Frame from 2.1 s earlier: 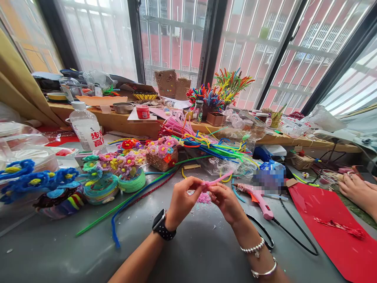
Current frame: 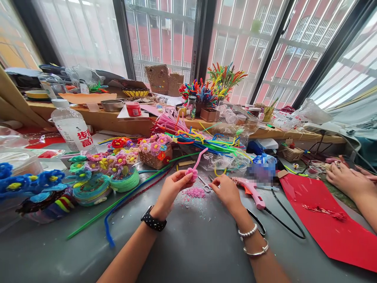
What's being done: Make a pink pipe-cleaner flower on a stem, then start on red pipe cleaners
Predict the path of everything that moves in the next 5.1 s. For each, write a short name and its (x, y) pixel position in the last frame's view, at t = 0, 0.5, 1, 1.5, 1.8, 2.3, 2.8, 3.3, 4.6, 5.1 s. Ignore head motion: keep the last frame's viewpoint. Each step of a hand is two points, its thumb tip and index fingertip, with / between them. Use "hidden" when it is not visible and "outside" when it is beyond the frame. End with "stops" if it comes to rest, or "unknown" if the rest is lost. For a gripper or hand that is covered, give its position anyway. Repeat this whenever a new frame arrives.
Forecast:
pink pipe-cleaner flower: (192, 173) (191, 175) (187, 173) (188, 172) (190, 171) (188, 170) (187, 170) (190, 173) (172, 164) (181, 169)
small metal scissors: (204, 185) (202, 186) (210, 179) (202, 182) (199, 184) (199, 183) (201, 182) (199, 183) (217, 172) (200, 181)
left hand: (194, 175)/(194, 174) (194, 177)/(192, 173) (190, 174)/(189, 171) (190, 173)/(187, 171) (191, 174)/(186, 171) (189, 173)/(184, 171) (188, 171)/(186, 168) (192, 174)/(191, 172) (173, 165)/(172, 160) (183, 169)/(182, 167)
right hand: (209, 183)/(212, 187) (205, 190)/(209, 190) (213, 190)/(212, 193) (194, 191)/(201, 190) (192, 194)/(201, 191) (194, 190)/(203, 193) (194, 189)/(204, 191) (194, 191)/(203, 193) (211, 174)/(215, 185) (195, 187)/(201, 197)

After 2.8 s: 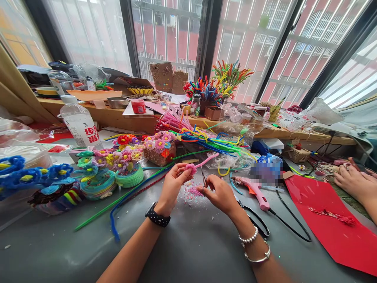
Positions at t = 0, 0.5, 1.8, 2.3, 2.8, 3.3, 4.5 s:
pink pipe-cleaner flower: (191, 168) (194, 171) (176, 161) (185, 166) (191, 171) (192, 172) (192, 168)
small metal scissors: (204, 181) (203, 182) (221, 170) (204, 179) (198, 185) (198, 183) (202, 180)
left hand: (192, 169)/(190, 166) (196, 172)/(195, 170) (178, 162)/(176, 158) (187, 166)/(186, 164) (194, 171)/(193, 170) (195, 171)/(193, 171) (194, 170)/(190, 168)
right hand: (198, 188)/(207, 190) (197, 189)/(206, 191) (216, 173)/(219, 184) (199, 186)/(205, 195) (190, 193)/(202, 199) (192, 190)/(199, 199) (196, 186)/(206, 196)

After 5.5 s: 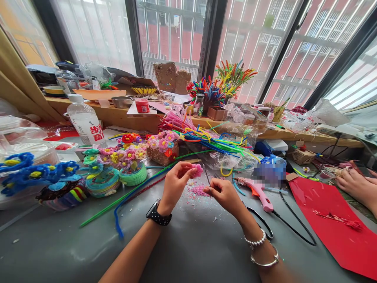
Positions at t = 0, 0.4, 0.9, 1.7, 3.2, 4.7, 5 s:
pink pipe-cleaner flower: (197, 169) (198, 172) (200, 177) (201, 183) (199, 173) (203, 184) (202, 179)
small metal scissors: (208, 180) (207, 183) (210, 187) (214, 192) (223, 183) hidden hidden
left hand: (196, 170)/(194, 168) (198, 172)/(198, 170) (200, 176)/(198, 170) (202, 181)/(196, 169) (199, 176)/(199, 171) (207, 183)/(203, 184) (204, 178)/(201, 178)
right hand: (201, 188)/(216, 195) (201, 193)/(215, 197) (206, 197)/(219, 200) (212, 205)/(221, 204) (217, 189)/(225, 197) (207, 183)/(206, 186) (208, 180)/(205, 181)

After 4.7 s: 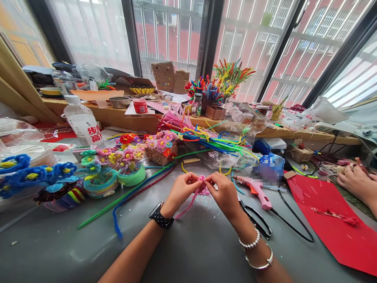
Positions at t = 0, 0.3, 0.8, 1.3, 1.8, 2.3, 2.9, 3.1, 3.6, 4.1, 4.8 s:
left hand: (205, 182)/(201, 183) (202, 177)/(200, 178) (205, 182)/(200, 183) (204, 179)/(200, 179) (205, 180)/(199, 181) (201, 176)/(199, 178) (204, 178)/(203, 180) (205, 179)/(207, 175) (204, 182)/(205, 176) (203, 182)/(206, 175) (205, 178)/(204, 178)
right hand: (206, 182)/(205, 185) (206, 179)/(204, 181) (205, 182)/(203, 186) (204, 181)/(202, 185) (205, 183)/(204, 188) (202, 185)/(202, 178) (204, 183)/(201, 185) (207, 179)/(205, 182) (209, 179)/(206, 170) (210, 177)/(210, 177) (207, 180)/(205, 182)

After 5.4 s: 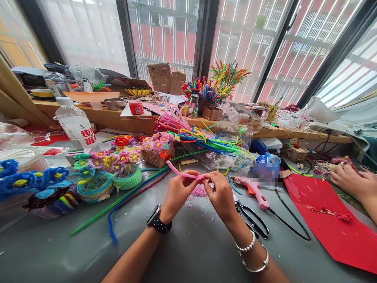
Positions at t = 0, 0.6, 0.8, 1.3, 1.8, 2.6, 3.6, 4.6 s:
right hand: (205, 181)/(201, 178) (206, 180)/(204, 182) (204, 181)/(204, 177) (205, 183)/(199, 176) (205, 183)/(201, 178) (205, 183)/(203, 186) (208, 177)/(207, 182) (204, 182)/(201, 178)

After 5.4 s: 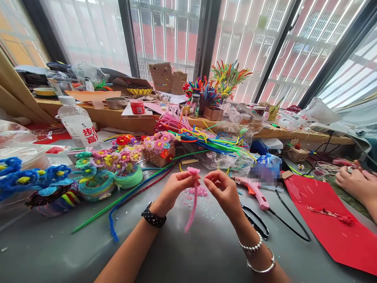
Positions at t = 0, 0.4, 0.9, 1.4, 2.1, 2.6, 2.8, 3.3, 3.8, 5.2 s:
pink pipe-cleaner flower: (193, 173) (202, 181) (205, 178) (204, 176) (204, 183) (206, 179) (204, 180) (202, 174) (205, 176) (199, 175)
left hand: (198, 178)/(201, 181) (204, 187)/(208, 191) (205, 186)/(206, 184) (202, 182)/(202, 181) (203, 185)/(205, 188) (205, 185)/(204, 188) (203, 185)/(203, 189) (200, 179)/(203, 177) (202, 183)/(206, 173) (199, 178)/(202, 172)
right hand: (205, 182)/(204, 181) (206, 180)/(205, 183) (209, 177)/(208, 181) (208, 180)/(207, 181) (205, 182)/(203, 183) (206, 182)/(204, 180) (205, 183)/(201, 181) (210, 177)/(211, 176) (210, 178)/(210, 182) (204, 181)/(199, 176)

